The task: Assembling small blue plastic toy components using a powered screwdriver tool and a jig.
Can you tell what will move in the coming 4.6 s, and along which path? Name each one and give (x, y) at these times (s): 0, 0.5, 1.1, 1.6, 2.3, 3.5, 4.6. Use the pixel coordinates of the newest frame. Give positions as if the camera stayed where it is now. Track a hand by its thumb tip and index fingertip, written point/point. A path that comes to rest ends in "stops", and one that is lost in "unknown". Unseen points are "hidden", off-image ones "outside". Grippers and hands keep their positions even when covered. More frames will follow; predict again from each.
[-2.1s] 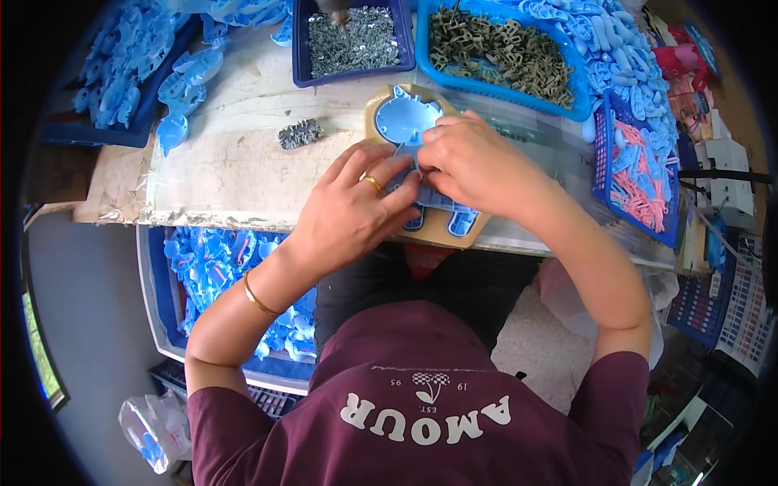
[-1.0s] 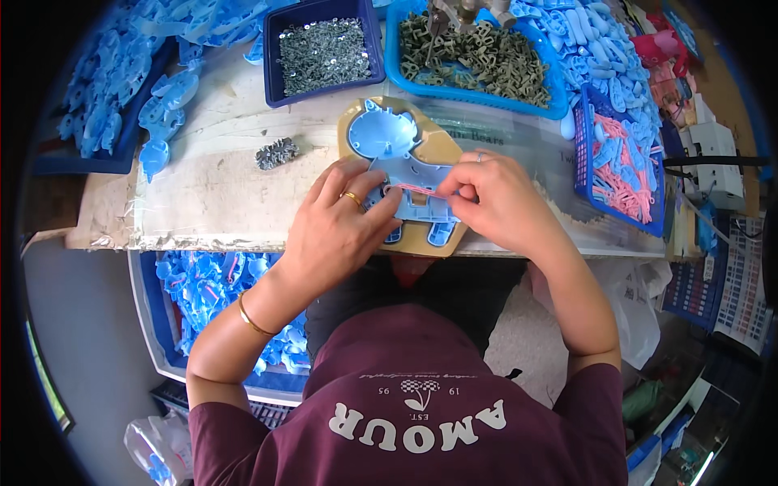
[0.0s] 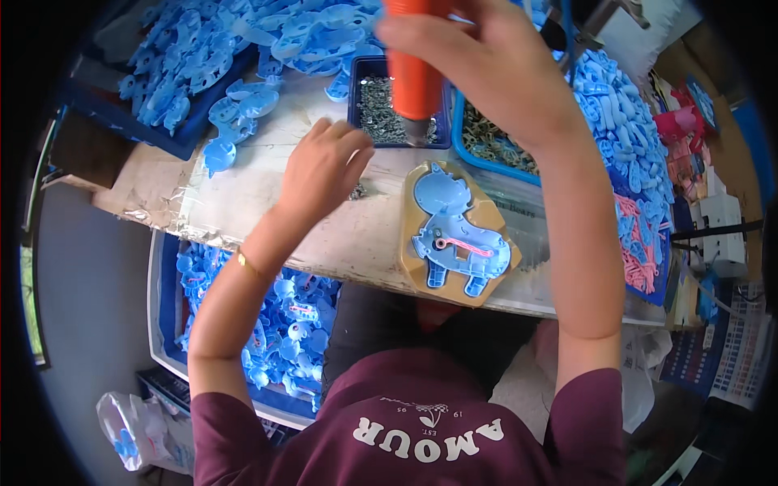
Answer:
orange electric screwdriver: (416, 61) (518, 66) (562, 102) (587, 135) (583, 165) (296, 80) (296, 80)
black and silver pneumatic screwdriver: hidden hidden hidden hidden hidden (542, 73) (590, 112)
blue animal-shaped toy shell: (452, 231) (452, 231) (452, 231) (469, 238) (463, 231) (455, 233) (467, 236)
pink plastic lever: (463, 245) (463, 245) (463, 245) (463, 245) (463, 245) (463, 245) (478, 250)
left hand: (369, 155)/(366, 150) (405, 124)/(400, 118) (471, 229)/(466, 213) (480, 253)/(476, 224) (464, 273)/(466, 254) (436, 278)/(452, 249) (425, 274)/(432, 261)
right hand: (374, 29)/(377, 19) (490, 95)/(467, 59) (487, 114)/(484, 94) (526, 162)/(495, 127) (515, 195)/(506, 175) outside unknown

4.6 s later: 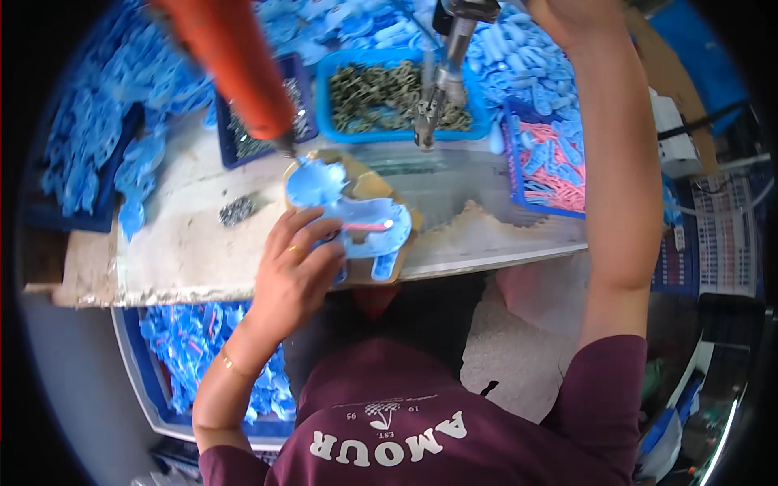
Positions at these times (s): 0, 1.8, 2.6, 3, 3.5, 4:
black and silver pneumatic screwdriver: (455, 43) outside stops
blue animal-shaped toy shell: (134, 192) (134, 192) (134, 192) (134, 192) (162, 235) (338, 201)
small blue toy leg: hidden (357, 253) (390, 261) stops
small blue toy leg: hidden hidden (351, 239) (349, 252) (334, 259) (334, 259)
left hand: (337, 265)/(338, 249) (353, 295)/(359, 266) (356, 306)/(368, 287) (162, 208)/(150, 193) (135, 270)/(141, 258) (322, 260)/(296, 186)

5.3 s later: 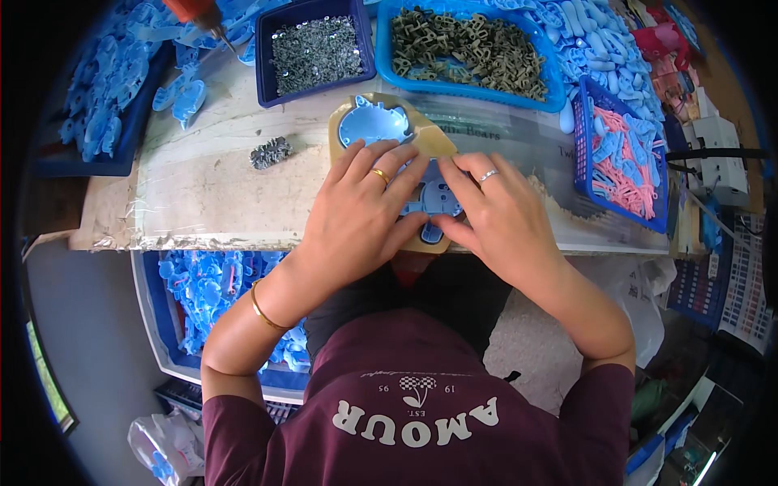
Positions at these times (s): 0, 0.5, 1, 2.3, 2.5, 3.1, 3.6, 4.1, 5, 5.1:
blue animal-shaped toy shell: (401, 164) (406, 165) (409, 166) (392, 158) (392, 158) (392, 158) (392, 158) (392, 158) (392, 158) (384, 164)
pink plastic lever: hidden hidden hidden hidden (589, 168) (573, 163) (465, 187) (463, 203) (387, 188) (385, 190)
small olive plastic clip: hidden hidden (406, 62) (412, 200) (412, 203) (423, 189) (440, 183) (438, 198) (389, 178) (386, 179)
left hand: (417, 217)/(423, 159) (416, 218)/(423, 163) (418, 222)/(426, 167) (423, 194)/(426, 184) (421, 200)/(423, 191) (426, 174)/(430, 169) (435, 169)/(435, 174) (431, 172)/(436, 183) (337, 159)/(342, 147) (354, 177)/(357, 161)
right hand: (448, 219)/(444, 164) (465, 176)/(461, 146) (405, 73)/(409, 62) (597, 175)/(597, 164) (590, 174)/(594, 163) (576, 186)/(575, 177) (474, 207)/(477, 204) (472, 216)/(478, 210) (400, 192)/(407, 185) (401, 189)/(407, 183)

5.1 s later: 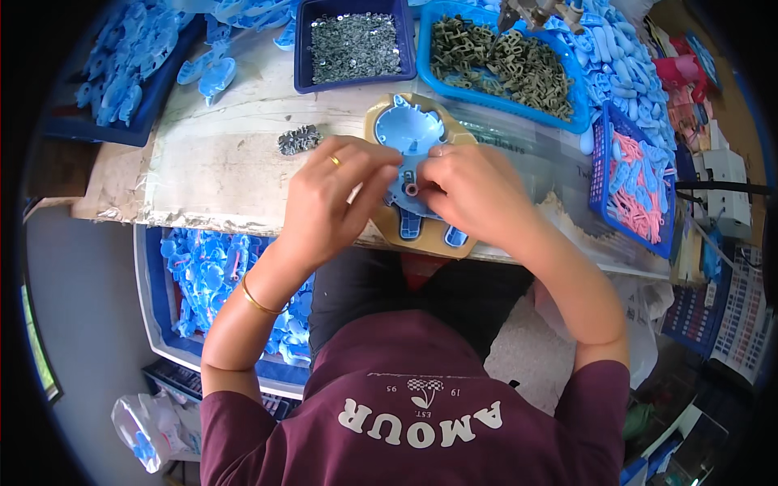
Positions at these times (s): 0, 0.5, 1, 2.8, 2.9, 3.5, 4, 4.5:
orange electric screwdriver: hidden hidden hidden outside outside (551, 14) (567, 39) (573, 52)
blue animal-shaped toy shell: (413, 164) (412, 163) (409, 161) (443, 186) stops
pink plastic lever: (416, 190) (412, 187) hidden (442, 193) stops
small olive plastic clip: (410, 180) hidden hidden (390, 174) (390, 174) hidden hidden hidden
left hand: (387, 173)/(392, 158) (401, 219)/(410, 194) (403, 221)/(410, 189) (364, 57)/(360, 44) (363, 56)/(358, 43) (449, 177)/(434, 156) (460, 192)/(442, 170) (466, 196)/(449, 176)
right hand: (428, 190)/(434, 186) (431, 189)/(433, 187) (429, 185)/(429, 179) outside (435, 0)/outside (422, 49)/(432, 16) (443, 53)/(456, 29) (449, 62)/(449, 33)

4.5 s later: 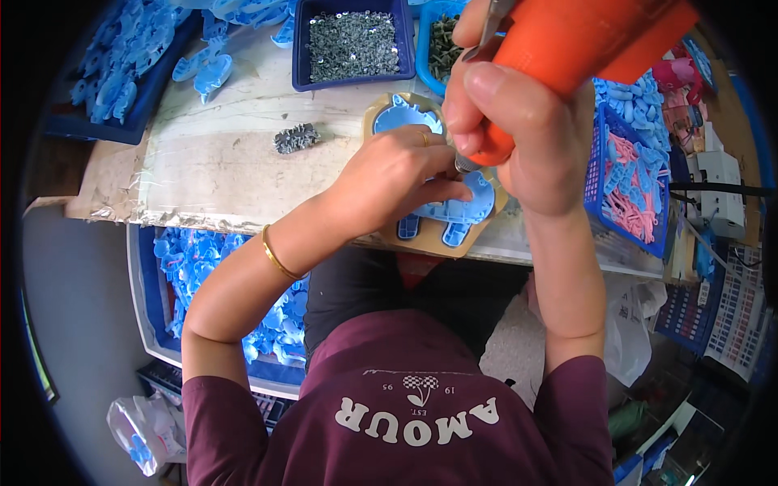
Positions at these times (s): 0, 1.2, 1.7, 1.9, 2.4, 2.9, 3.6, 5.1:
orange electric screwdriver: (571, 55) (569, 85) hidden hidden hidden hidden hidden hidden
black and silver pneumatic screwdriver: (488, 16) (488, 16) (488, 16) (488, 16) (544, 60) (510, 87) outside outside
blue animal-shaped toy shell: (440, 182) (434, 166) (422, 171) (431, 168) (426, 171) (428, 178) (256, 285) hidden
small blue toy leg: (455, 234) (455, 234) (455, 234) (455, 234) (455, 234) (455, 234) (261, 354) hidden
pink plastic lever: (439, 193) (439, 193) (439, 193) (439, 193) (439, 193) (439, 193) (268, 305) hidden
left hand: (461, 195)/(444, 175) (448, 224)/(444, 188) (405, 221)/(412, 194) (419, 228)/(428, 196) (431, 226)/(430, 190) (429, 228)/(431, 188) (219, 325)/(214, 314) (437, 253)/(460, 229)
right hand: (450, 64)/(450, 34) (487, 113)/(489, 96) outside unknown

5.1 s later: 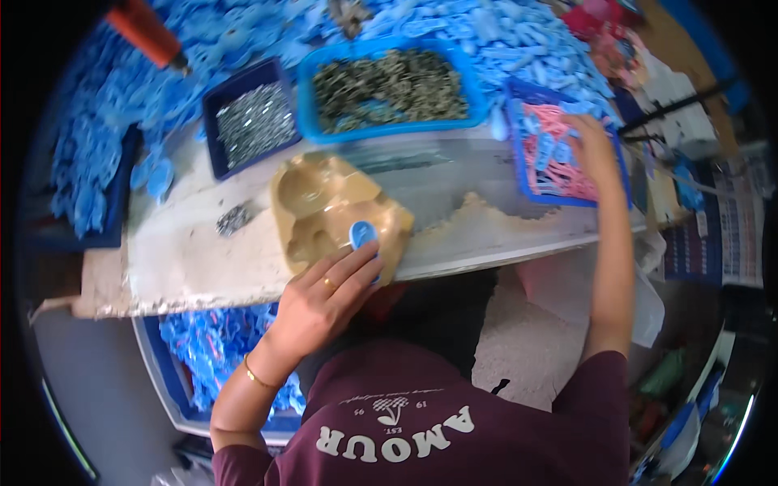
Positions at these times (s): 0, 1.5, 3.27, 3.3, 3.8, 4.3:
blue animal-shaped toy shell: hidden (131, 121) (339, 218) (339, 218) (331, 224) (337, 221)
small blue toy leg: (363, 241) (368, 248) (372, 268) stops
left hand: (369, 287)/(378, 261) (165, 129)/(157, 113) (358, 258)/(332, 203) (357, 259)/(333, 204) (347, 265)/(329, 206) (350, 260)/(331, 203)
right hand: (572, 137)/(564, 118) (380, 257)/(382, 252) (387, 256)/(373, 200) (388, 258)/(374, 201) (381, 261)/(369, 208) (413, 187)/(408, 165)

